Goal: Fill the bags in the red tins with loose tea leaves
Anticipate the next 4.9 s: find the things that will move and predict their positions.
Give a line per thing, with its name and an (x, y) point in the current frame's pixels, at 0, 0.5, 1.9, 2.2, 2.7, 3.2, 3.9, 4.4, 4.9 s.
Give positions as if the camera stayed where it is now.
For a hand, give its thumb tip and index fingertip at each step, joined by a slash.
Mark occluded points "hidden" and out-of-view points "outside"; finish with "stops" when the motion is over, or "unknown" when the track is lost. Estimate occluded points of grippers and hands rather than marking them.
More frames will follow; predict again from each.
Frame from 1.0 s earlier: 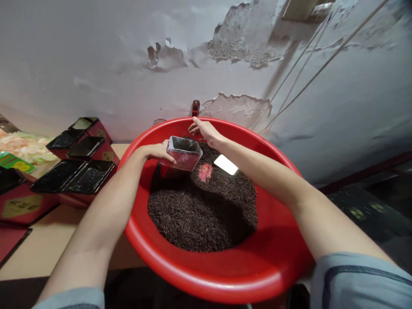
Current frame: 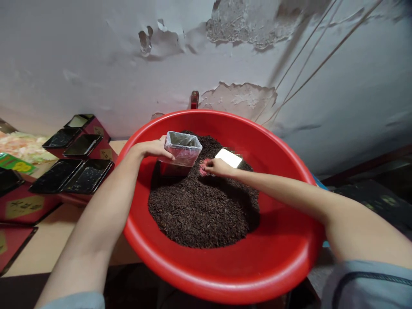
right hand: (203, 168)/(207, 172) (188, 109)/(191, 115) unknown

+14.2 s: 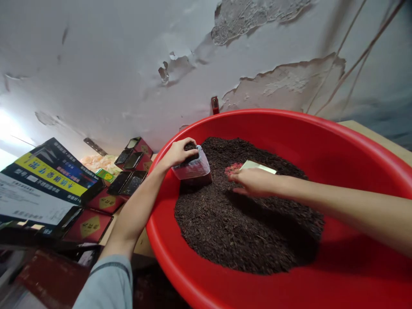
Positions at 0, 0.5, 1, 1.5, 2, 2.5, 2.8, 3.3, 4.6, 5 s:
left hand: (196, 150)/(196, 147) (191, 160)/(193, 155) (192, 152)/(190, 154) (204, 183)/(197, 179) (224, 245)/(234, 212) (210, 225)/(221, 221) (176, 171)/(186, 167) (177, 148)/(182, 136) (227, 255)/(226, 215) (219, 238)/(224, 220)
right hand: (236, 190)/(232, 185) (236, 199)/(230, 189) (224, 226)/(218, 211) (203, 161)/(202, 157) (181, 152)/(181, 148) (182, 152)/(181, 150) (183, 150)/(185, 148) (180, 144)/(181, 144) (266, 265)/(232, 210) (252, 239)/(233, 214)

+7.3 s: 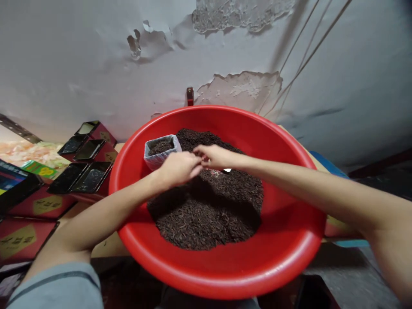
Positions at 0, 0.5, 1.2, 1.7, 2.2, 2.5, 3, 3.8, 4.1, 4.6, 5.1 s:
left hand: (198, 170)/(198, 161) (203, 210)/(205, 188) (191, 207)/(200, 203) (155, 143)/(160, 139) (159, 142)/(159, 127) (196, 174)/(198, 158) (195, 229)/(203, 199) (192, 208)/(201, 208) (171, 157)/(179, 151) (157, 152)/(158, 148) (188, 225)/(196, 196)
right hand: (198, 168)/(191, 155) (219, 214)/(206, 191) (221, 213)/(205, 204) (163, 147)/(158, 141) (161, 139)/(158, 133) (196, 163)/(195, 159) (219, 219)/(206, 195) (214, 202)/(205, 206) (176, 152)/(173, 150) (163, 147)/(157, 144) (214, 210)/(199, 195)

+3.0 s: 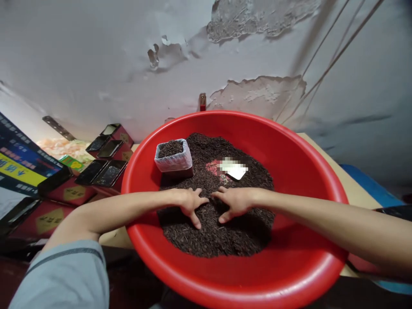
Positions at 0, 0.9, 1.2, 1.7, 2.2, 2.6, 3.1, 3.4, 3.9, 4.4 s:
left hand: (198, 234)/(209, 204) (197, 211)/(205, 213) (178, 160)/(186, 155) (167, 154)/(168, 151) (191, 228)/(202, 200) (186, 227)/(193, 217) (171, 154)/(178, 146) (162, 151)/(169, 143) (156, 144)/(163, 134) (158, 139)/(162, 141)
right hand: (222, 227)/(213, 201) (220, 208)/(210, 211) (184, 156)/(181, 154) (172, 150)/(167, 146) (219, 217)/(205, 199) (217, 224)/(206, 212) (186, 155)/(184, 152) (171, 140)/(168, 138) (159, 153)/(157, 143) (167, 168)/(159, 148)

